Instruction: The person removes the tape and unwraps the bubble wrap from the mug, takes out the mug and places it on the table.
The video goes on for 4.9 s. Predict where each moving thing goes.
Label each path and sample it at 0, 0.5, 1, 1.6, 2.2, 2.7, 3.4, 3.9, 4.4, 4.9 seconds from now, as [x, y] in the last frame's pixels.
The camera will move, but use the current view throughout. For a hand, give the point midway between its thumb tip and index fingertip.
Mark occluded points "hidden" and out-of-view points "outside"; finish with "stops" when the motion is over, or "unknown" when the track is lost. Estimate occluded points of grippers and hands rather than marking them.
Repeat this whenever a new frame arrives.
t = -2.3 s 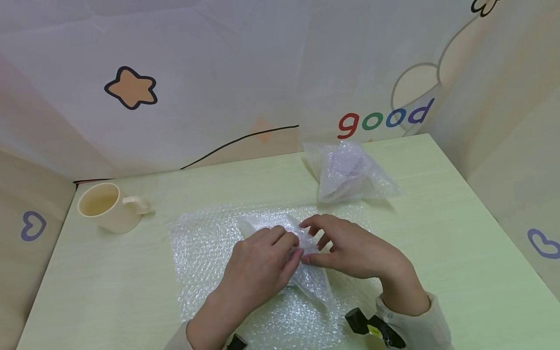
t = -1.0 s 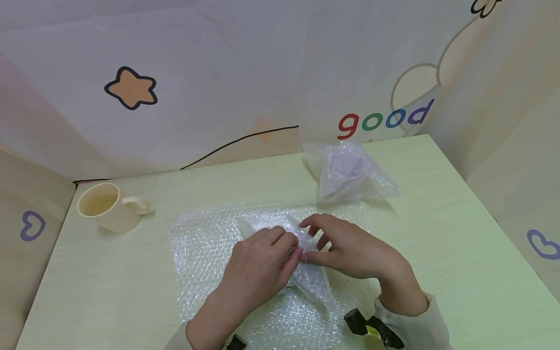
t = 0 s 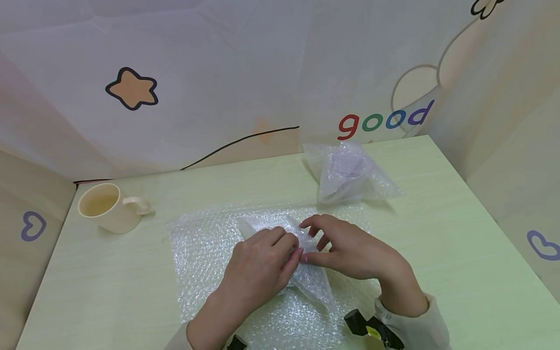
clear bubble wrap sheet: [298, 265] [299, 266] [299, 266] [299, 266] [299, 265] [299, 266] [299, 266] [298, 267] [293, 265] [285, 265]

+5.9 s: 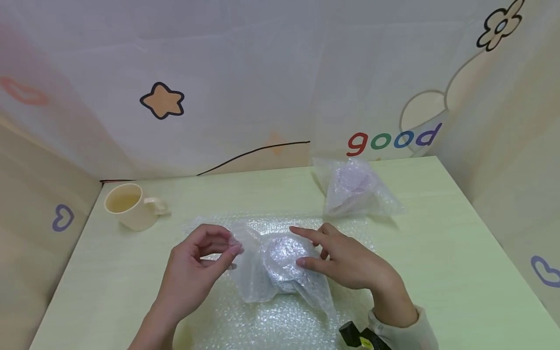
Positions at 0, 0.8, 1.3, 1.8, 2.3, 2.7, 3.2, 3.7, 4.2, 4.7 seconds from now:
clear bubble wrap sheet: [283, 268] [276, 269] [274, 268] [271, 268] [269, 269] stops
left hand: [243, 241] [232, 242] [221, 246] [212, 250] [201, 256] [197, 261] [199, 268] [201, 275] stops

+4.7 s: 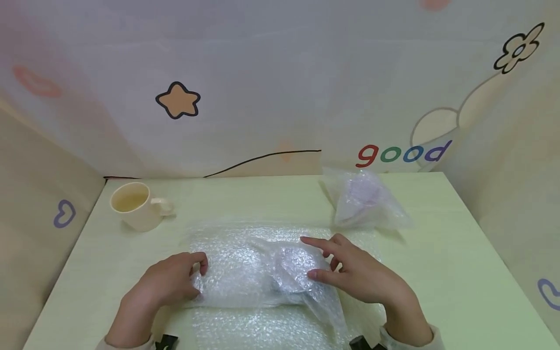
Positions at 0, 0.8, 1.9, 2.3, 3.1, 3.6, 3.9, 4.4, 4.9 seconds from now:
clear bubble wrap sheet: [274, 277] [275, 278] [276, 277] [278, 276] [282, 276] [285, 276] [287, 276] stops
right hand: [306, 253] [298, 261] [314, 253] [330, 245] [348, 238] [360, 237] [369, 237] [375, 239] [377, 245]

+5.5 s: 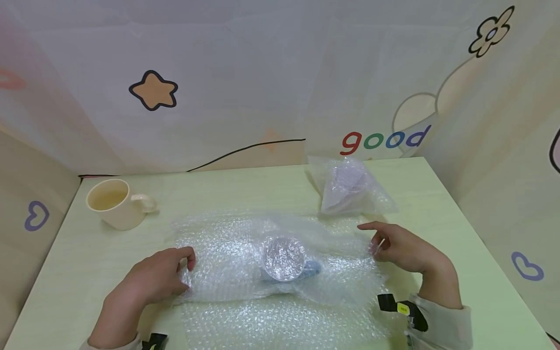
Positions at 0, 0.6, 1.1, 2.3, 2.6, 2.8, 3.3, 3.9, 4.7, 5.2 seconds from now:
right hand: [364, 237] [361, 240] [362, 241] [362, 242] [367, 247] [369, 249] [361, 253] [359, 253] stops

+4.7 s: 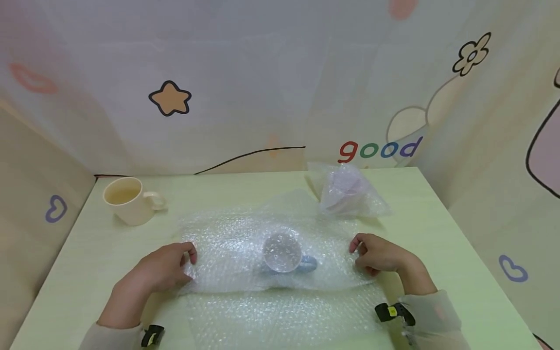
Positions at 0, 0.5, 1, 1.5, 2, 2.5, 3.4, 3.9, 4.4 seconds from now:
left hand: [202, 266] [202, 266] [203, 266] [220, 244] [245, 245] [244, 257] [244, 262] [244, 266] [245, 272]
right hand: [353, 254] [352, 255] [351, 253] [340, 245] [326, 252] [328, 261] [328, 264] [327, 269] [328, 279]

